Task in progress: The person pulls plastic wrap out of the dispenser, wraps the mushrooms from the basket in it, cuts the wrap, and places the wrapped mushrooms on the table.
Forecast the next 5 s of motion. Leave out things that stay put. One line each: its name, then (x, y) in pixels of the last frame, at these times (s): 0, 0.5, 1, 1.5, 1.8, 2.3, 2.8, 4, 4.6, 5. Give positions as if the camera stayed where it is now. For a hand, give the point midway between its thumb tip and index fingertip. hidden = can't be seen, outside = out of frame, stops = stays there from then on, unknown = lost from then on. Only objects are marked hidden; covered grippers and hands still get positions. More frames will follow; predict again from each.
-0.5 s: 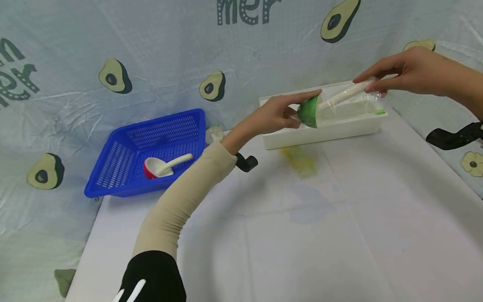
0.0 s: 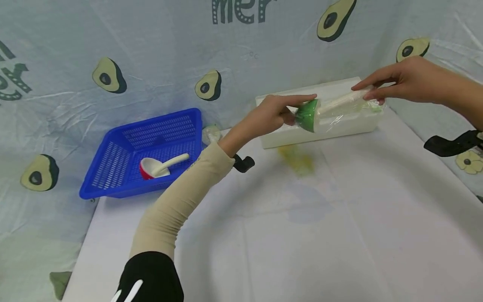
green-capped toy mushroom: (326, 109) (326, 110) (326, 115) (317, 143) (317, 152) (321, 159) stops
sheet of clear plastic wrap: (341, 115) (338, 117) (337, 119) (330, 140) (326, 138) (332, 141) (334, 141) (331, 141) stops
left hand: (299, 109) (287, 107) (296, 108) (294, 135) (295, 142) (299, 150) (308, 158) stops
right hand: (361, 93) (360, 98) (357, 106) (345, 132) (340, 146) (346, 159) (346, 161) (340, 164) (338, 165) (340, 161)

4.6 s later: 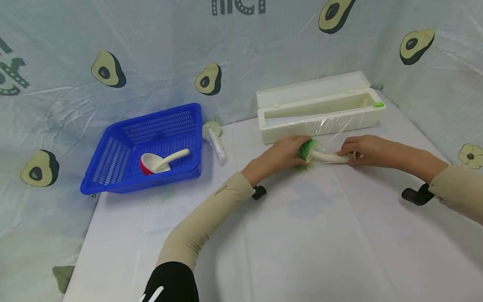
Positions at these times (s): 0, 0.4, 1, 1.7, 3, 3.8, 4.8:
green-capped toy mushroom: (320, 156) (321, 157) (316, 155) (313, 153) (314, 158) (305, 149) (305, 149)
left hand: (306, 151) (308, 153) (272, 120) (269, 122) stops
right hand: (340, 161) (342, 157) (339, 157) (339, 156) (339, 160) (346, 144) (376, 108)

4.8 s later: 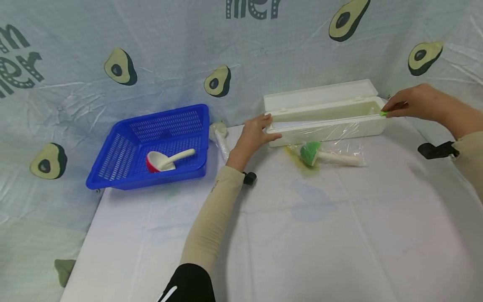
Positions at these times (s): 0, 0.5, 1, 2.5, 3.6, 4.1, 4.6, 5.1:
green-capped toy mushroom: (324, 156) (324, 156) (324, 156) (324, 156) (324, 156) (324, 156) (324, 156) (310, 145)
sheet of clear plastic wrap: (329, 141) (329, 141) (329, 141) (329, 141) (329, 141) (329, 141) (329, 141) (306, 147)
small green slide cutter: (383, 113) (380, 113) (365, 118) (266, 128) (288, 127) (274, 129) stops
right hand: (384, 115) (379, 114) (365, 117) (266, 128) (285, 129) (275, 130) (289, 125) (306, 147)

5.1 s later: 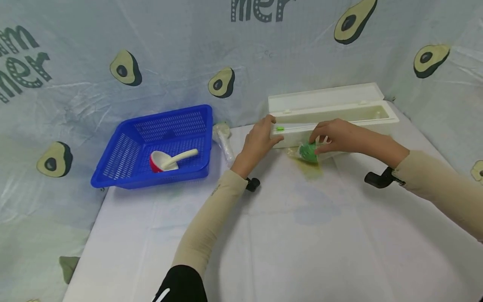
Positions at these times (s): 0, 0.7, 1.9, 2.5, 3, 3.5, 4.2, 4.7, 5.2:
green-capped toy mushroom: (315, 153) (313, 151) (311, 152) (314, 149) (311, 151) (317, 150) (326, 156) stops
sheet of clear plastic wrap: (309, 148) (305, 149) (302, 146) (314, 148) (313, 150) (318, 148) (333, 154) stops
left hand: (277, 130) (279, 128) (290, 138) (308, 163) (301, 158) (309, 151) (317, 151) (322, 148) (322, 148)
right hand: (309, 149) (275, 130) (305, 149) (308, 147) (304, 146) (315, 144) (333, 139) (334, 145) (338, 150)

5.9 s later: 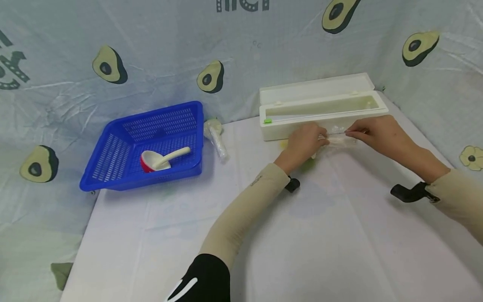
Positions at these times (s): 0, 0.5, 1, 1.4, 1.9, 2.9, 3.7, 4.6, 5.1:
green-capped toy mushroom: (324, 143) (330, 148) (325, 152) (322, 155) (324, 150) (322, 151) (320, 153) stops
sheet of clear plastic wrap: (337, 138) (336, 152) (332, 154) (330, 153) (333, 145) (328, 152) (324, 153) stops
left hand: (326, 141) (323, 145) (327, 152) (318, 151) (320, 149) (316, 150) (318, 140) (318, 145) (315, 155)
right hand: (345, 136) (342, 156) (338, 159) (338, 147) (338, 141) (331, 158) (329, 154) (328, 154) (329, 167)

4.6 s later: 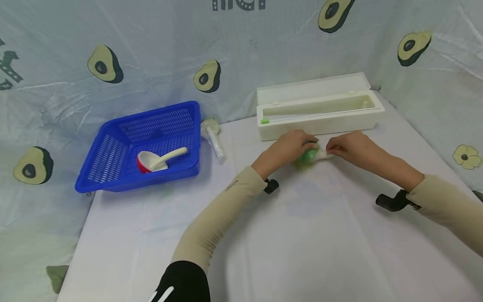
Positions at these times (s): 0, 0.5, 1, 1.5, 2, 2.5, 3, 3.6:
green-capped toy mushroom: (315, 155) (319, 155) (323, 153) (331, 151) (330, 152) (331, 151) (327, 153) (312, 154)
sheet of clear plastic wrap: (320, 154) (321, 156) (328, 152) (337, 147) (335, 149) (335, 149) (331, 152) (313, 154)
left hand: (315, 144) (312, 154) (319, 160) (331, 153) (332, 151) (328, 153) (326, 156) (299, 154)
right hand: (325, 153) (326, 166) (357, 135) (341, 138) (340, 143) (341, 149) (338, 145) (333, 149)

